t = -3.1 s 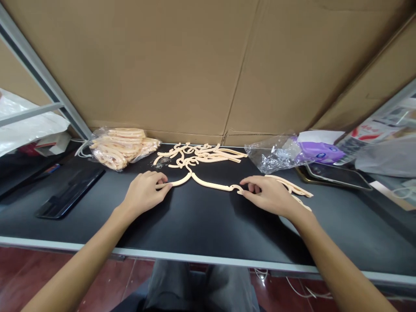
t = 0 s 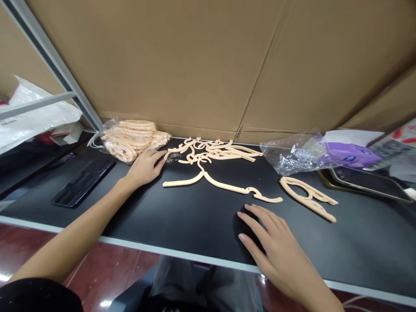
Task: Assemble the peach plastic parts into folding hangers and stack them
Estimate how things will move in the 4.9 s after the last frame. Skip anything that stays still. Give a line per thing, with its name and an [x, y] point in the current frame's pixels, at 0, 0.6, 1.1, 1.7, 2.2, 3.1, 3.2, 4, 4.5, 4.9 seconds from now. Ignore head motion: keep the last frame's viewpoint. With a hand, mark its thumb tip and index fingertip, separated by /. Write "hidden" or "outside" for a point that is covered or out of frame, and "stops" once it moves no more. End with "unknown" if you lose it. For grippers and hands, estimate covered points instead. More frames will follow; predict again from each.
peach hanger body with hook: [204, 173] [204, 173] [204, 173] [204, 173] [204, 173] [207, 181] [207, 181] [205, 181] [194, 179] [192, 181]
peach notched hanger end piece: [264, 198] [264, 198] [264, 198] [264, 198] [264, 198] [230, 189] [230, 189] [264, 216] [255, 199] [249, 201]
left hand: [165, 160]/[167, 155] [165, 161]/[166, 159] [166, 162]/[167, 159] [168, 164]/[170, 160] [187, 181]/[188, 173] [206, 186]/[215, 185] [206, 186]/[215, 185] [206, 186]/[210, 182] [228, 195]/[227, 197] [231, 199]/[228, 203]
right hand: [244, 236]/[238, 216] [244, 234]/[240, 216] [244, 235]/[240, 216] [244, 236]/[240, 217] [265, 202]/[265, 195] [235, 200]/[226, 196] [235, 201]/[226, 196] [256, 214]/[252, 203] [247, 196]/[247, 199] [242, 198]/[242, 201]

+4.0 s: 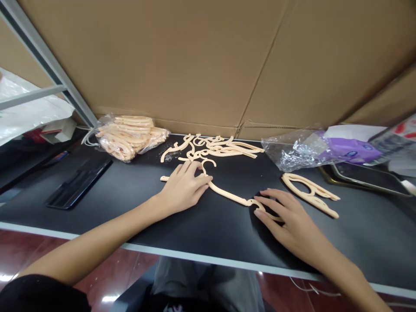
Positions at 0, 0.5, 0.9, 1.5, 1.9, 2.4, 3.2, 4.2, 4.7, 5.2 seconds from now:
peach hanger body with hook: [207, 179] [194, 177] [191, 180] [189, 184] [191, 179] [188, 182] [192, 189] [190, 192] [190, 193] [187, 197]
peach notched hanger end piece: [268, 214] [258, 196] [253, 199] [253, 201] [254, 200] [256, 200] [259, 201] stops
left hand: [208, 184]/[212, 180] [231, 193]/[229, 195] [234, 197]/[230, 201] [232, 198]/[228, 203] [235, 199]/[229, 201] [231, 197]/[228, 202] [238, 200]/[231, 206] [233, 198]/[234, 208] [233, 199]/[231, 210] [236, 199]/[235, 208]
right hand: [259, 211]/[255, 200] [250, 194]/[250, 197] [245, 196]/[244, 198] [246, 196]/[246, 201] [247, 194]/[246, 198] [248, 194]/[245, 198] [248, 195]/[245, 202] [250, 202]/[248, 206] stops

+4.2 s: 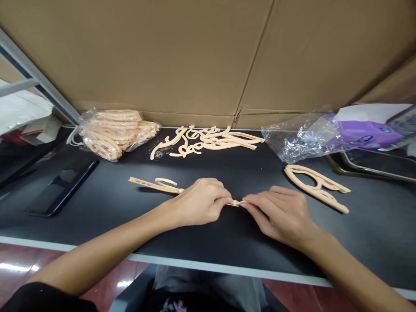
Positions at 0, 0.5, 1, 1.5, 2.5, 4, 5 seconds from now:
peach hanger body with hook: [182, 192] [182, 192] [179, 197] [177, 196] [179, 197] [177, 200] [176, 204]
left hand: [228, 197]/[229, 208] [228, 198]/[226, 210] [231, 199]/[231, 207] [232, 203]/[231, 211] [229, 210]/[228, 215] [229, 209]/[228, 219] [223, 208]/[218, 219]
right hand: [246, 202]/[244, 205] [246, 202]/[246, 206] [246, 202]/[246, 204] [246, 204]/[246, 203] [243, 210]/[242, 211] [246, 212]/[243, 215] [248, 210]/[246, 214]

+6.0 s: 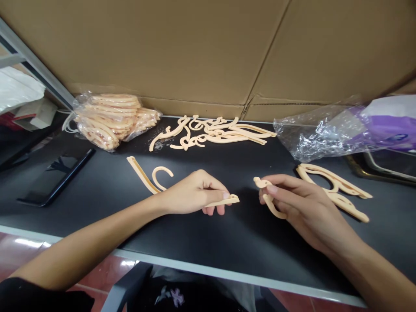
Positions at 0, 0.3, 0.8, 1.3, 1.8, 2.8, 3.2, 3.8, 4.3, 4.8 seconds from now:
peach hanger body with hook: [170, 196] [167, 198] [171, 196] [172, 199] [170, 203] [172, 193] [172, 186] [206, 162] [202, 162] [202, 163]
peach notched hanger end piece: [271, 203] [276, 195] [256, 202] [254, 206] [253, 209] [259, 217] [259, 214] [278, 185] [279, 189] [279, 191]
left hand: [229, 196]/[225, 214] [226, 192]/[222, 209] [221, 196]/[218, 209] [220, 198]/[216, 214] [219, 199]/[215, 214] [231, 212]/[223, 222] [227, 206]/[224, 211] [204, 170]/[213, 166] [172, 175]/[177, 175] [145, 163]/[153, 157]
right hand: [265, 188]/[259, 184] [268, 189]/[271, 183] [249, 204]/[242, 201] [250, 202]/[247, 201] [248, 205]/[242, 199] [246, 216]/[254, 231] [245, 210]/[247, 220] [264, 180]/[258, 171] [276, 188]/[269, 184] [259, 225]/[254, 212]

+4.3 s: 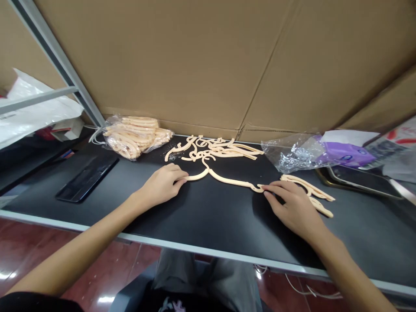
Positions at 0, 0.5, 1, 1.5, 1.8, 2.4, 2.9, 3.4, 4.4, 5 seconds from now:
peach hanger body with hook: [209, 171] [209, 171] [209, 171] [209, 171] [209, 171] [212, 173] [218, 172] [221, 171] [223, 179] [230, 179]
peach notched hanger end piece: [172, 151] [172, 151] [174, 151] [169, 159] [169, 162] [166, 171] [166, 174] [167, 180] [170, 183] [172, 182]
left hand: [187, 178]/[190, 180] [167, 168]/[172, 164] [168, 161]/[173, 161] [167, 161]/[166, 159] [160, 161]/[168, 160] [167, 171]/[173, 169] [169, 174]/[174, 173] [171, 176]/[175, 179] [172, 180]/[176, 183] [175, 178]/[178, 181]
right hand: [267, 191]/[262, 189] [256, 218]/[252, 209] [256, 221]/[252, 209] [255, 222]/[252, 210] [250, 216]/[248, 207] [180, 182]/[179, 179] [184, 178]/[182, 179] [185, 177]/[182, 177] [184, 179]/[181, 180] [187, 180]/[186, 183]

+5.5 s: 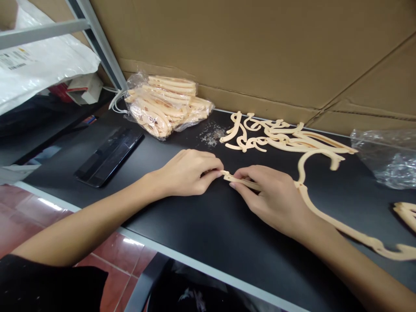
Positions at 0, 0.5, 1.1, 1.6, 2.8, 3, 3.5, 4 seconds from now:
peach hanger body with hook: [300, 186] [301, 185] [301, 183] [303, 183] [283, 169] [278, 163] [280, 166] [280, 166]
peach notched hanger end piece: [400, 252] [400, 252] [400, 252] [400, 252] [402, 218] [377, 214] [396, 220] [396, 220]
peach notched hanger end piece: [209, 173] [211, 177] [213, 178] [213, 180] [197, 154] stops
left hand: [220, 173]/[221, 176] [220, 176]/[215, 183] [217, 176]/[215, 182] [222, 179]/[216, 184] [215, 159]/[210, 153] [214, 157]/[208, 152] [206, 212]/[212, 182] [206, 228]/[210, 195]
right hand: [236, 181]/[235, 182] [237, 182]/[235, 185] [237, 180]/[237, 186] [238, 182]/[237, 184] [356, 199]/[343, 181] [361, 204]/[342, 187] [367, 266]/[363, 229] [343, 278]/[343, 237]

